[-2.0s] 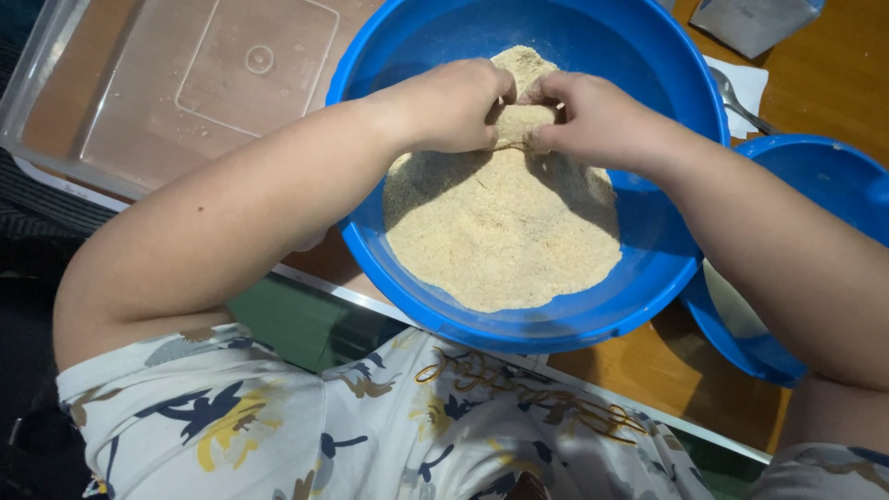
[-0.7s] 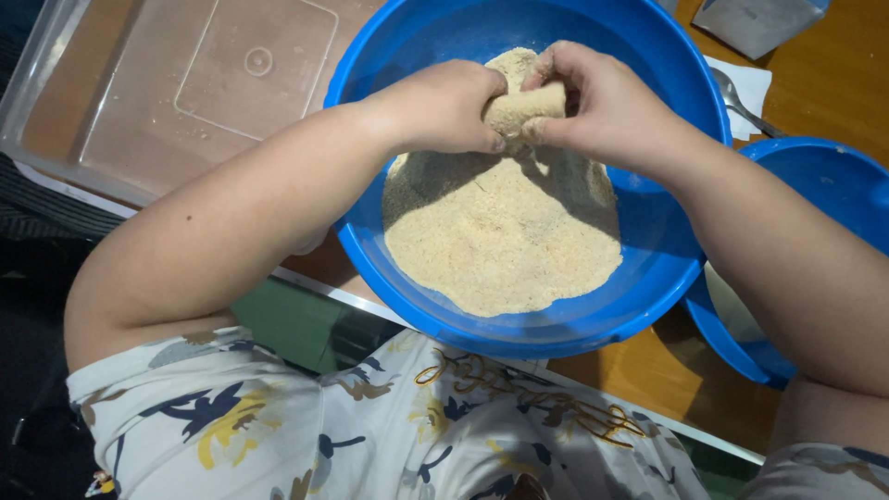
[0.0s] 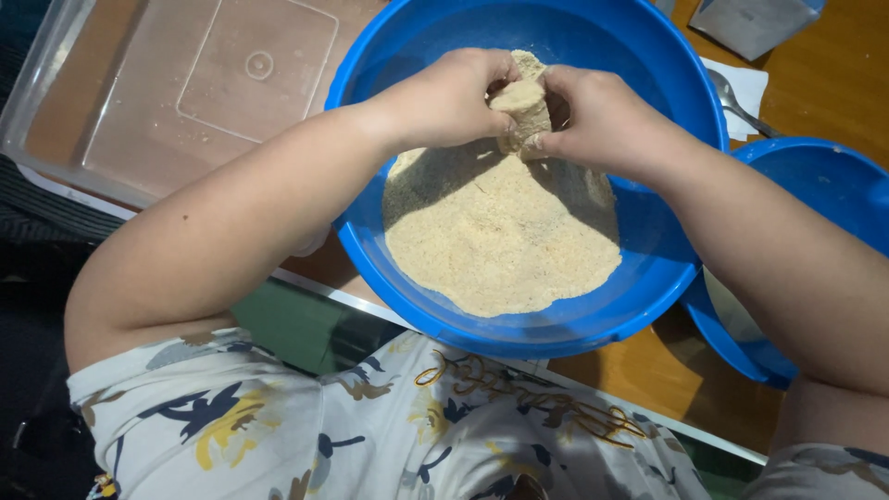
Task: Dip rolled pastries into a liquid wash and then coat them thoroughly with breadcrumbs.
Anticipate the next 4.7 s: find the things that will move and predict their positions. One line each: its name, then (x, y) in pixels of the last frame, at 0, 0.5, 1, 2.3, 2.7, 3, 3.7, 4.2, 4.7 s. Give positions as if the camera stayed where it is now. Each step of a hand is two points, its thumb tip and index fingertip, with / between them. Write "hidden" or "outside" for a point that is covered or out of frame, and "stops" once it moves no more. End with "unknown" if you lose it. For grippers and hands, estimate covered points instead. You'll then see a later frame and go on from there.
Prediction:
breadcrumb-coated rolled pastry: (522, 115) (523, 124) (495, 113) (506, 111) (509, 119) (512, 114) (512, 116) (514, 116) (522, 111)
left hand: (510, 128)/(518, 93) (528, 126)/(512, 101) (519, 95)/(501, 95) (515, 79)/(517, 96) (515, 85)/(511, 97) (515, 77)/(514, 102) (499, 92)/(479, 80) (485, 128)/(496, 97) (500, 127)/(502, 92)
right hand: (535, 147)/(535, 103) (524, 144)/(530, 110) (501, 192)/(479, 159) (529, 114)/(524, 74) (555, 94)/(536, 72) (542, 93)/(527, 72) (551, 106)/(528, 97) (551, 94)/(540, 88) (567, 84)/(550, 84)

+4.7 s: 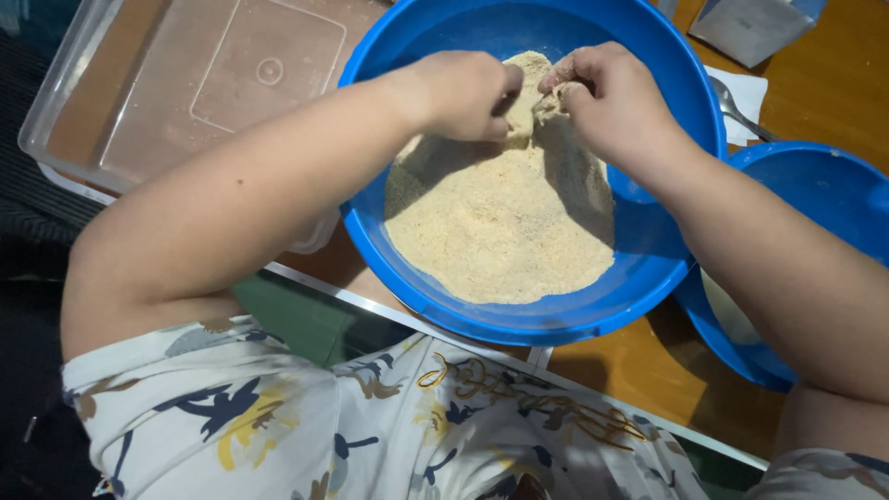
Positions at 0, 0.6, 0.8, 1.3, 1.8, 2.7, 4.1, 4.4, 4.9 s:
breadcrumb-coated rolled pastry: (524, 114) (513, 110) (504, 113) (502, 112) (500, 111) (508, 119) (569, 58) (564, 51) outside
left hand: (502, 130)/(504, 96) (502, 100)/(506, 79) (498, 94)/(505, 80) (485, 95)/(495, 78) (468, 97)/(481, 90) (493, 147)/(487, 108) (576, 45)/(584, 61) (563, 42)/(573, 43) outside
right hand: (569, 88)/(552, 88) (544, 115)/(530, 96) (530, 124)/(517, 108) (532, 110)/(504, 105) (517, 108)/(519, 88) (515, 147)/(518, 100) (583, 78)/(571, 55) (586, 77)/(587, 25) (594, 114)/(590, 57)

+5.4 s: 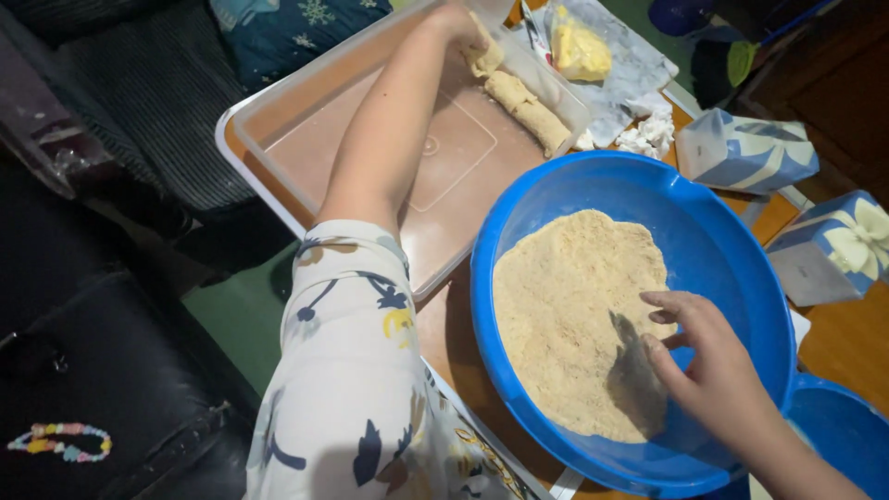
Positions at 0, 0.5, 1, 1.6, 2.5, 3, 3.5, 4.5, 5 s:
breadcrumb-coated rolled pastry: (483, 50) (485, 67) (484, 65) (491, 59) (500, 59) hidden hidden hidden hidden
left hand: (488, 45)/(481, 40) (484, 57)/(483, 45) (489, 50)/(481, 39) (491, 39)/(473, 17) (488, 8)/(489, 9) unknown
right hand: (647, 342)/(645, 297) (652, 355)/(647, 312) (650, 355)/(645, 316) (650, 357)/(645, 315) (656, 355)/(651, 319) (839, 372)/(827, 330) unknown

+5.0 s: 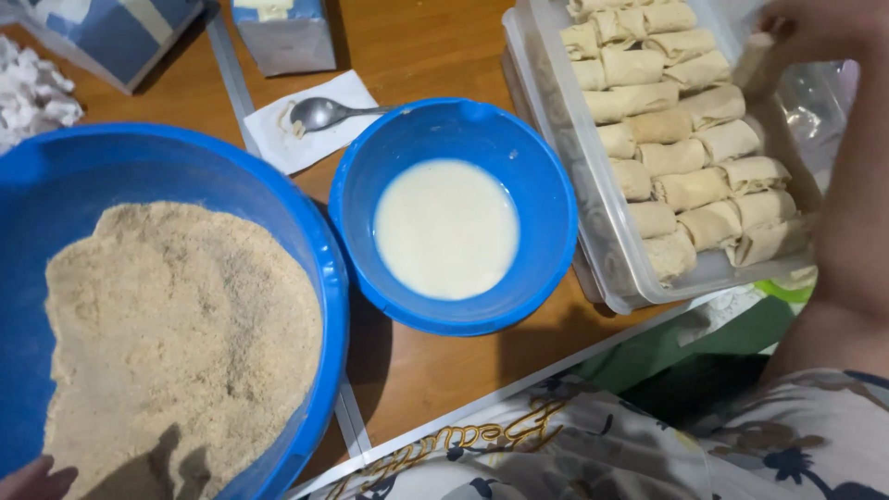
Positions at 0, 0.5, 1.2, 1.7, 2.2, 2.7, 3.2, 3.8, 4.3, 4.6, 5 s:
pale rolled pastry: (754, 64) (609, 113) (464, 239) (451, 251) (453, 250) (454, 256) (452, 225) (452, 251) (450, 232) (451, 239) (462, 266)
left hand: (54, 453)/(66, 417) outside/(38, 494) outside/(86, 499) outside outside outside outside outside outside outside outside
right hand: (765, 82)/(771, 43) (646, 139)/(611, 108) (474, 253)/(449, 217) (462, 267)/(438, 227) (467, 265)/(457, 229) (477, 278)/(457, 238) (473, 243)/(451, 201) (464, 266)/(448, 222) (472, 259)/(454, 211) (469, 266)/(454, 219) (463, 273)/(461, 240)

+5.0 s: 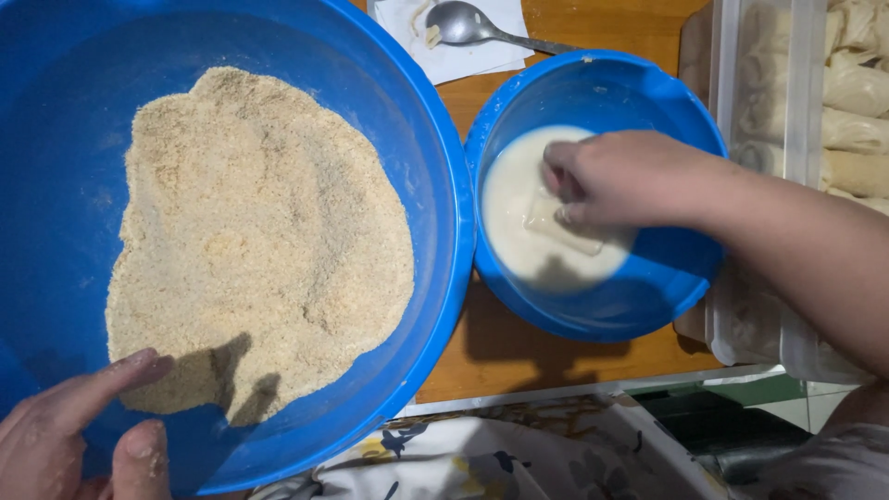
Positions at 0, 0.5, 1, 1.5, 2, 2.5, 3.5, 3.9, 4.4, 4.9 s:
pale rolled pastry: (561, 222) (550, 227) (557, 179) (552, 201) (554, 203) (553, 220) (549, 187) (555, 209) (553, 223) (555, 233)
right hand: (561, 230)/(567, 194) (565, 250)/(560, 210) (576, 205)/(557, 160) (558, 234)/(543, 182) (563, 223)/(553, 175) (564, 241)/(554, 202) (563, 214)/(549, 163) (572, 231)/(552, 181) (571, 250)/(539, 192) (572, 255)/(548, 217)

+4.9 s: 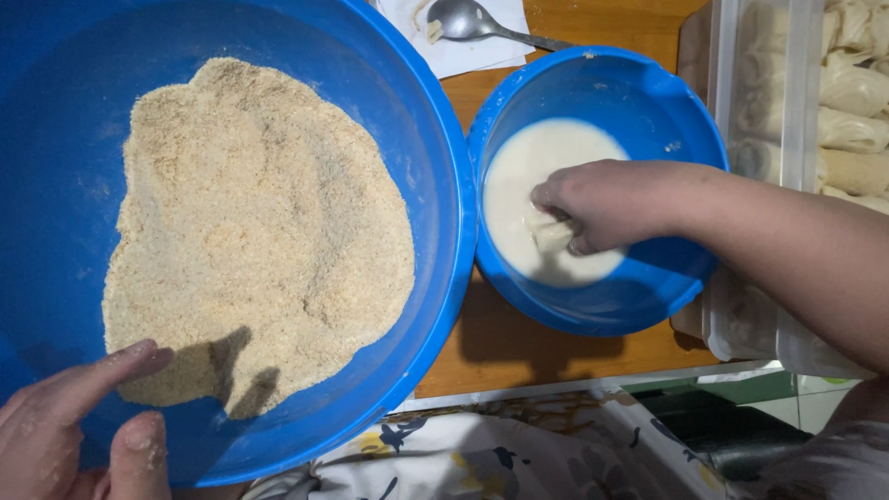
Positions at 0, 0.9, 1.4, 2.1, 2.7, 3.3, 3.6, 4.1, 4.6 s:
pale rolled pastry: (554, 236) (553, 230) (553, 223) (555, 219) (557, 222) (577, 189) (582, 175) (583, 181) (602, 153)
left hand: (165, 397)/(132, 370) (170, 398)/(140, 360) (175, 390)/(144, 354) (178, 390)/(143, 354) (178, 387)/(144, 351) (226, 346)/(204, 315) (249, 349)/(227, 313) (257, 350)/(230, 315) (254, 352)/(232, 319)
right hand: (572, 258)/(547, 219) (568, 260)/(539, 218) (568, 253)/(543, 210) (566, 251)/(541, 204) (566, 253)/(531, 194) (589, 213)/(556, 177) (596, 190)/(580, 154) (592, 202)/(566, 168) (613, 173)/(585, 137)

